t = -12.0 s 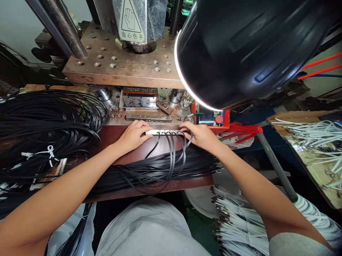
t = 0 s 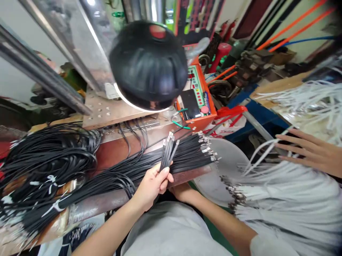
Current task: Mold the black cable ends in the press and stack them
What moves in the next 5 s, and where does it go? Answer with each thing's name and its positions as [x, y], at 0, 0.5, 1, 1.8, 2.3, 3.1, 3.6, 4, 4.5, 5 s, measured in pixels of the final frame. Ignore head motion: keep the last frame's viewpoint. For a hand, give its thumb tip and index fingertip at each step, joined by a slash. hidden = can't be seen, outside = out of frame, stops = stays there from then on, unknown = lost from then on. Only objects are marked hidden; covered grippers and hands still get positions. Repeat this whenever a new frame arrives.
slotted metal fixture bar: [140, 128] [139, 128] [156, 136] [151, 139] [150, 136] [156, 135] [158, 136] [159, 136] [161, 135] [163, 134]
small bunch of flat black cables: [168, 155] [154, 160] [167, 156] [164, 152] [156, 154] [163, 152] [166, 152] [167, 152] [168, 152] [164, 153]
left hand: [170, 167]/[173, 164] [159, 169]/[163, 170] [173, 164]/[177, 164] [143, 151]/[131, 136] [142, 133]/[145, 127] [151, 139]/[153, 137] [150, 138]/[152, 137] [151, 139]/[153, 137] [156, 137]/[154, 141] [156, 137]/[155, 138]
right hand: [168, 198]/[165, 191] [153, 126]/[150, 123] [182, 133]/[174, 125] [160, 134]/[156, 135] [158, 138]/[154, 138] [163, 135]/[156, 135] [167, 130]/[161, 130] [171, 131]/[162, 131] [176, 131]/[161, 129] [178, 124]/[168, 122]

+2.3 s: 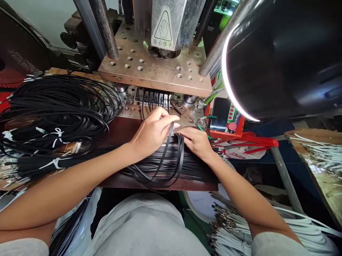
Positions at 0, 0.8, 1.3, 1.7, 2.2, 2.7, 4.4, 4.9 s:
slotted metal fixture bar: [172, 131] [179, 132] [180, 134] [180, 133] [181, 134] [183, 134] [179, 134] [179, 134]
small bunch of flat black cables: [153, 105] [153, 105] [153, 105] [153, 105] [153, 105] [153, 105] hidden [158, 118]
small bunch of flat black cables: [174, 153] [179, 152] [182, 153] [182, 154] [183, 154] [178, 154] [184, 155] [184, 155]
left hand: [174, 126]/[178, 120] [172, 134]/[174, 132] [172, 133]/[172, 132] [172, 134]/[174, 132] [177, 133]/[173, 137] [178, 134]/[175, 135] unknown
right hand: [181, 136]/[175, 134] [187, 135]/[179, 132] [193, 132]/[187, 129] [196, 134]/[187, 130] [199, 136]/[185, 128] [206, 131]/[196, 124] unknown

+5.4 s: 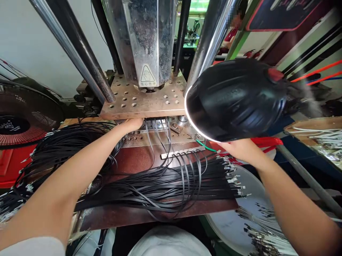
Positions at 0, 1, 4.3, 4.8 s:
slotted metal fixture bar: [156, 125] [167, 135] hidden hidden
small bunch of flat black cables: [163, 143] [176, 149] hidden hidden
right hand: [215, 139]/[209, 137] [171, 138]/[167, 136] [215, 207]/[209, 204] [211, 210]/[210, 208]

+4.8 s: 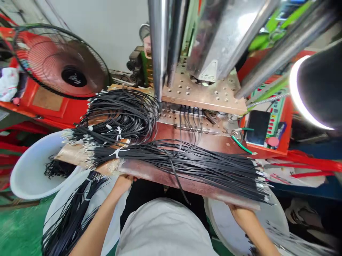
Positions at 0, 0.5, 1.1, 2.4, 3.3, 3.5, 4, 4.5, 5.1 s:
large looped bundle of black cables: [122, 116] [122, 116] [117, 118] [116, 121] [119, 115] [119, 116] [121, 118] [121, 116] hidden
left hand: [133, 173]/[138, 181] [118, 157]/[122, 153] [118, 168]/[115, 162] [102, 133]/[103, 129] [117, 144]/[112, 136] [108, 141]/[110, 139] [88, 145]/[93, 146] [74, 168]/[71, 160] unknown
right hand: [225, 203]/[222, 202] [132, 162]/[122, 164] [118, 137]/[112, 129] [112, 150]/[109, 151] [116, 124]/[120, 124] [124, 111]/[122, 109] [121, 147]/[99, 125] [119, 140]/[110, 126] unknown

